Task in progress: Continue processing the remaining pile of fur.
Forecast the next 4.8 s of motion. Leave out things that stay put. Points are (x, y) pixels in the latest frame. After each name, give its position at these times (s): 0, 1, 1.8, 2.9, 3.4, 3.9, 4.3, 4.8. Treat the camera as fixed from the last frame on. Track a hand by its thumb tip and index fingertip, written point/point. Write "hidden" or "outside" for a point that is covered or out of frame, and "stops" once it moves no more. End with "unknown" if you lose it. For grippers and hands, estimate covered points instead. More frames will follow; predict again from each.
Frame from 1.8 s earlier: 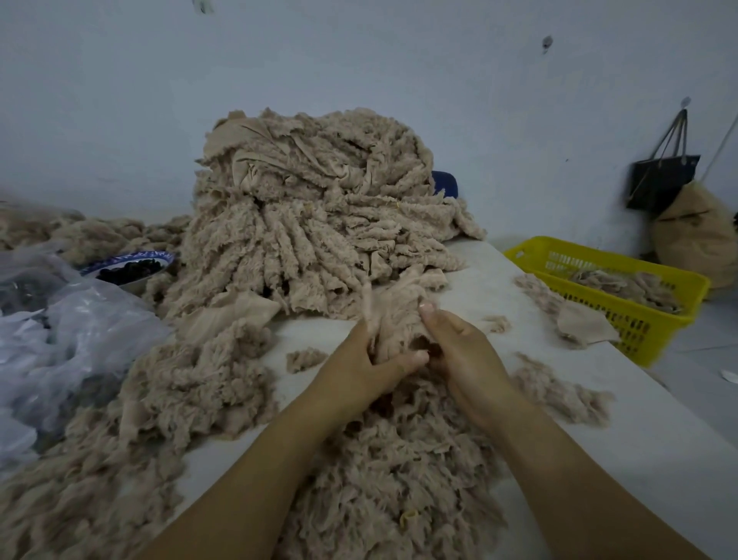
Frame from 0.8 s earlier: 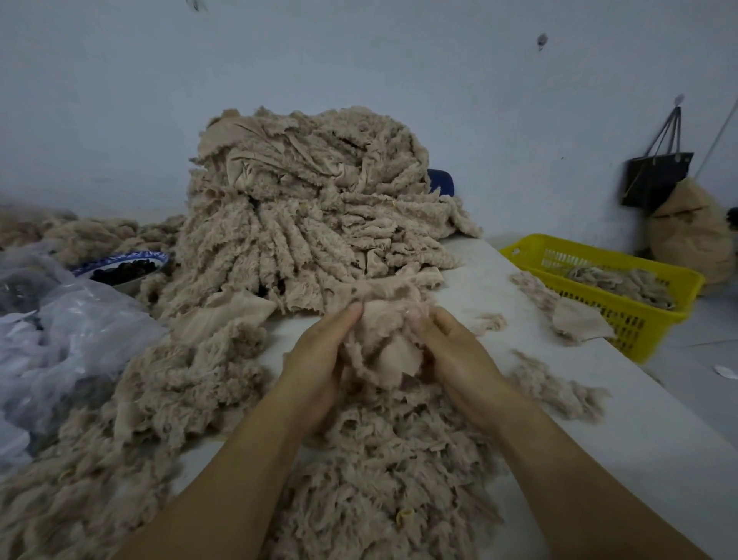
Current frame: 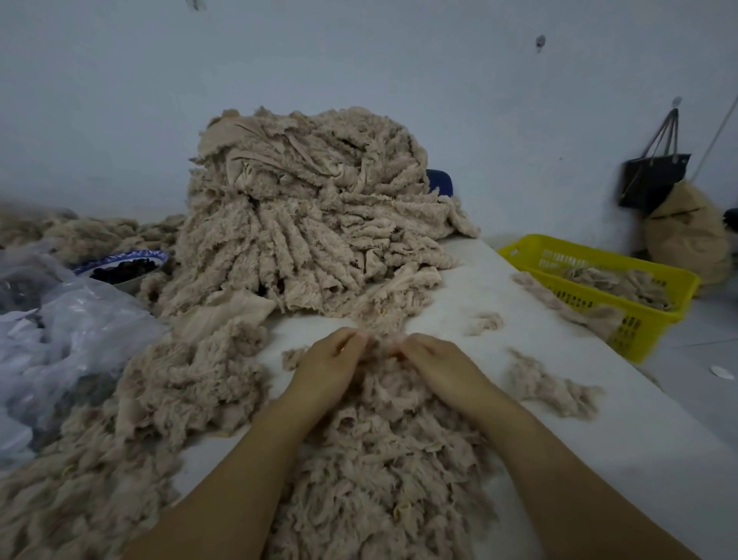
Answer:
heap of beige fur trimmings: (383, 462) (434, 457) (289, 554) stops
beige fur fabric piece: (398, 296) (398, 296) (388, 293) (388, 344) (350, 354) (370, 361) (370, 362) (388, 358)
left hand: (360, 327)/(376, 338) (423, 288)/(431, 297) (374, 288)/(371, 286) (391, 326)/(393, 345) (346, 315)/(368, 318) (380, 325)/(382, 337) (364, 330)/(373, 335) (375, 373)/(385, 363)
right hand: (395, 329)/(381, 359) (486, 301)/(451, 317) (423, 309)/(400, 321) (411, 319)/(390, 321) (372, 363)/(379, 372) (412, 331)/(408, 343) (404, 311)/(405, 342) (436, 301)/(427, 331)

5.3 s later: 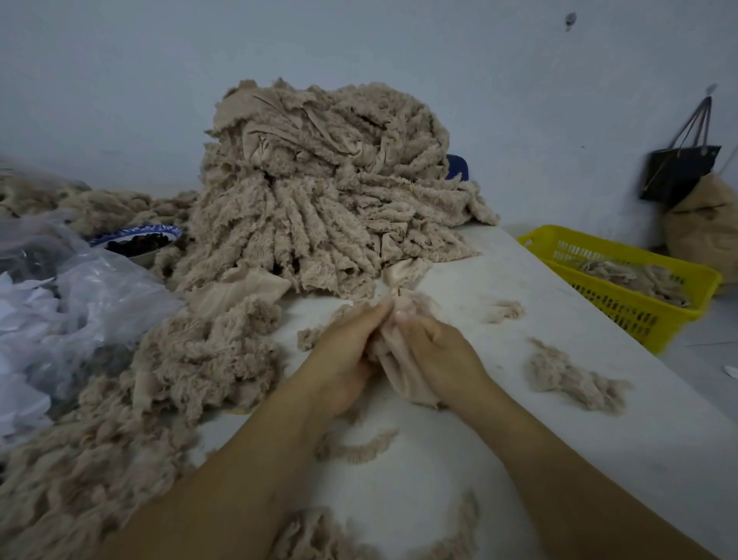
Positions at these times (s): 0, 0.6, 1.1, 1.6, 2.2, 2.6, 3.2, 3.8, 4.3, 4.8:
beige fur fabric piece: (401, 346) (401, 329) (395, 354) (387, 337) (381, 325) (372, 314) (443, 307) (407, 318) (454, 309) (399, 318)
left hand: (393, 295)/(412, 307) (376, 280)/(394, 285) (382, 322)/(408, 321) (348, 298)/(372, 291) (353, 284)/(352, 254) (345, 275)/(350, 259) (394, 309)/(420, 308) (379, 340)/(378, 299) (314, 307)/(318, 309) (374, 287)/(405, 300)
right hand: (400, 309)/(384, 339) (442, 292)/(425, 328) (410, 330)/(381, 285) (459, 319)/(452, 325) (447, 284)/(433, 277) (352, 377)/(373, 391) (469, 274)/(444, 280) (415, 340)/(415, 343) (502, 289)/(491, 293) (399, 325)/(395, 339)

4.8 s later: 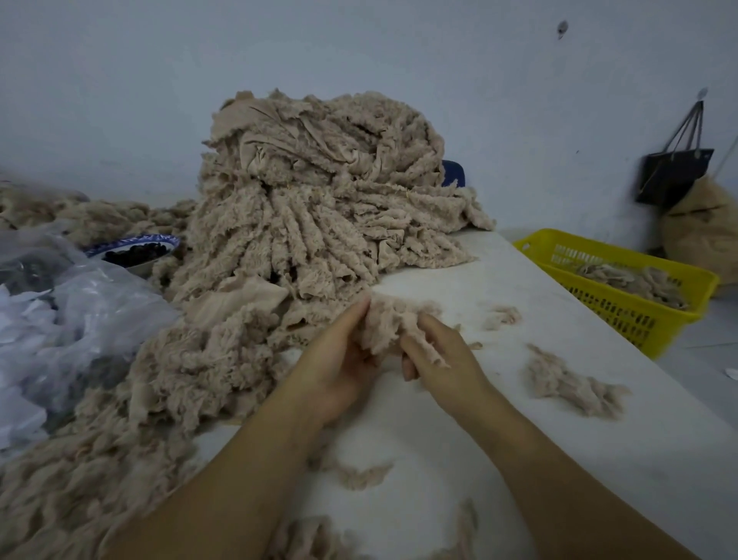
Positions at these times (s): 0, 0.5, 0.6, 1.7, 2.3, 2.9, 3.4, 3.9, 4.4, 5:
beige fur fabric piece: (395, 326) (376, 330) (378, 330) (390, 343) (411, 342) (378, 343) (354, 335) (397, 331) (385, 320) (365, 324)
left hand: (371, 295)/(402, 308) (354, 290)/(380, 285) (358, 291)/(390, 290) (360, 281)/(373, 344) (389, 313)/(407, 325) (323, 292)/(344, 287) (289, 299)/(312, 288) (408, 314)/(416, 309) (368, 295)/(399, 297) (303, 282)/(331, 276)
right hand: (396, 333)/(392, 348) (347, 352)/(360, 347) (361, 344)/(373, 357) (426, 303)/(409, 306) (449, 287)/(423, 288) (466, 296)/(479, 338) (545, 296)/(535, 322) (401, 306)/(408, 333) (434, 289)/(404, 312) (427, 310)/(428, 319)

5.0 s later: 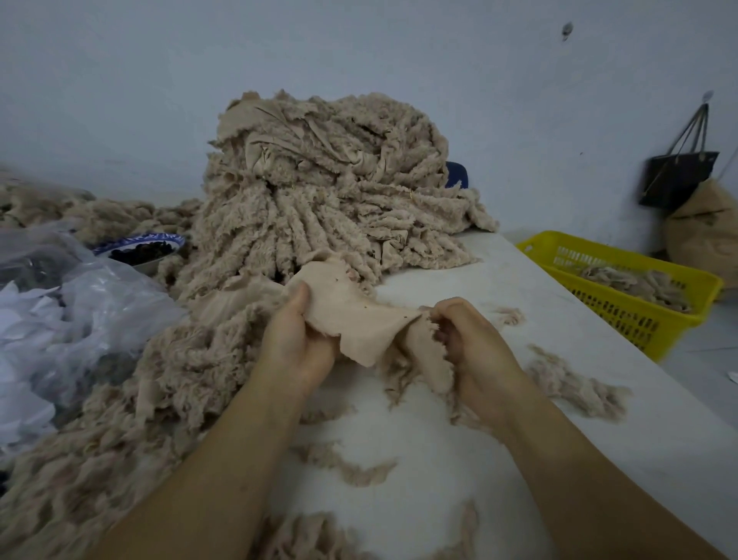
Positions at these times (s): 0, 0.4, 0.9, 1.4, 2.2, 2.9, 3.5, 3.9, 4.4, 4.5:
beige fur fabric piece: (369, 323) (377, 340) (387, 315) (400, 337) (571, 296) hidden hidden hidden hidden hidden
torn beige fur piece: hidden hidden (352, 345) (330, 309) (351, 332) (400, 308) (390, 303) (400, 328) (590, 303) (588, 298)
left hand: (307, 281)/(335, 275) (361, 293)/(365, 295) (339, 303)/(366, 294) (377, 303)/(374, 303) (340, 340)/(339, 329) (321, 291)/(327, 294) (329, 284)/(344, 287) (394, 310)/(401, 314) (281, 328)/(272, 320) (299, 324)/(307, 329)
right hand: (431, 310)/(432, 319) (392, 332)/(405, 342) (431, 298)/(406, 312) (431, 289)/(419, 330) (428, 308)/(411, 321) (449, 313)/(449, 321) (443, 303)/(440, 310) (401, 328)/(396, 333) (479, 292)/(481, 285) (450, 301)/(442, 295)

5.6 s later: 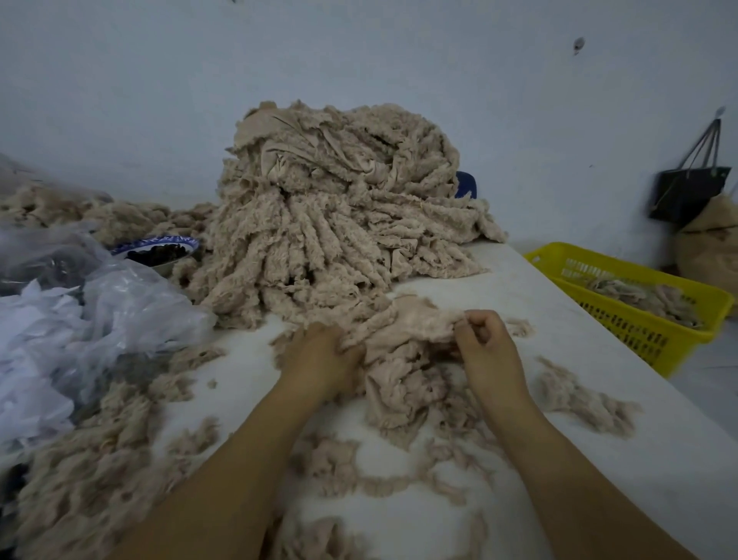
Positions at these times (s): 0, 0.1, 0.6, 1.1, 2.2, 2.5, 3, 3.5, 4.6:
large beige fur sheet: (392, 352) (399, 346) (383, 329) (381, 329) (413, 365) (402, 354) (390, 347) (400, 350) (381, 338)
left hand: (357, 339)/(342, 338) (340, 311)/(331, 319) (266, 294)/(277, 293) (347, 280)/(367, 283) (411, 321)/(409, 308) (373, 324)/(365, 336) (315, 312)/(310, 315) (345, 306)/(334, 288) (382, 301)/(381, 324)
right hand: (457, 316)/(456, 320) (464, 314)/(462, 320) (488, 316)/(492, 323) (395, 340)/(398, 336) (437, 308)/(417, 317) (446, 308)/(432, 329) (488, 314)/(474, 324) (478, 306)/(469, 316) (442, 314)/(437, 315)

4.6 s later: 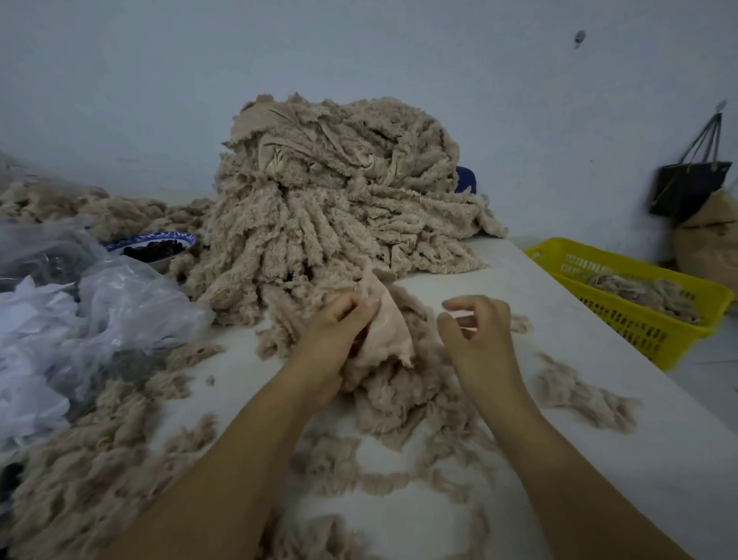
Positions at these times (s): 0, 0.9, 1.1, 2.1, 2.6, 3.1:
large beige fur sheet: (381, 335) (396, 343) (400, 346) (390, 326) (406, 351) (382, 349)
left hand: (382, 297)/(381, 320) (375, 289)/(396, 300) (383, 288)/(406, 302) (341, 277)/(379, 286) (420, 329)/(424, 335) (310, 260)/(329, 276)
right hand: (443, 310)/(437, 311) (439, 303)/(443, 323) (447, 291)/(440, 308) (461, 295)/(460, 315) (424, 301)/(427, 313) (490, 303)/(486, 313)

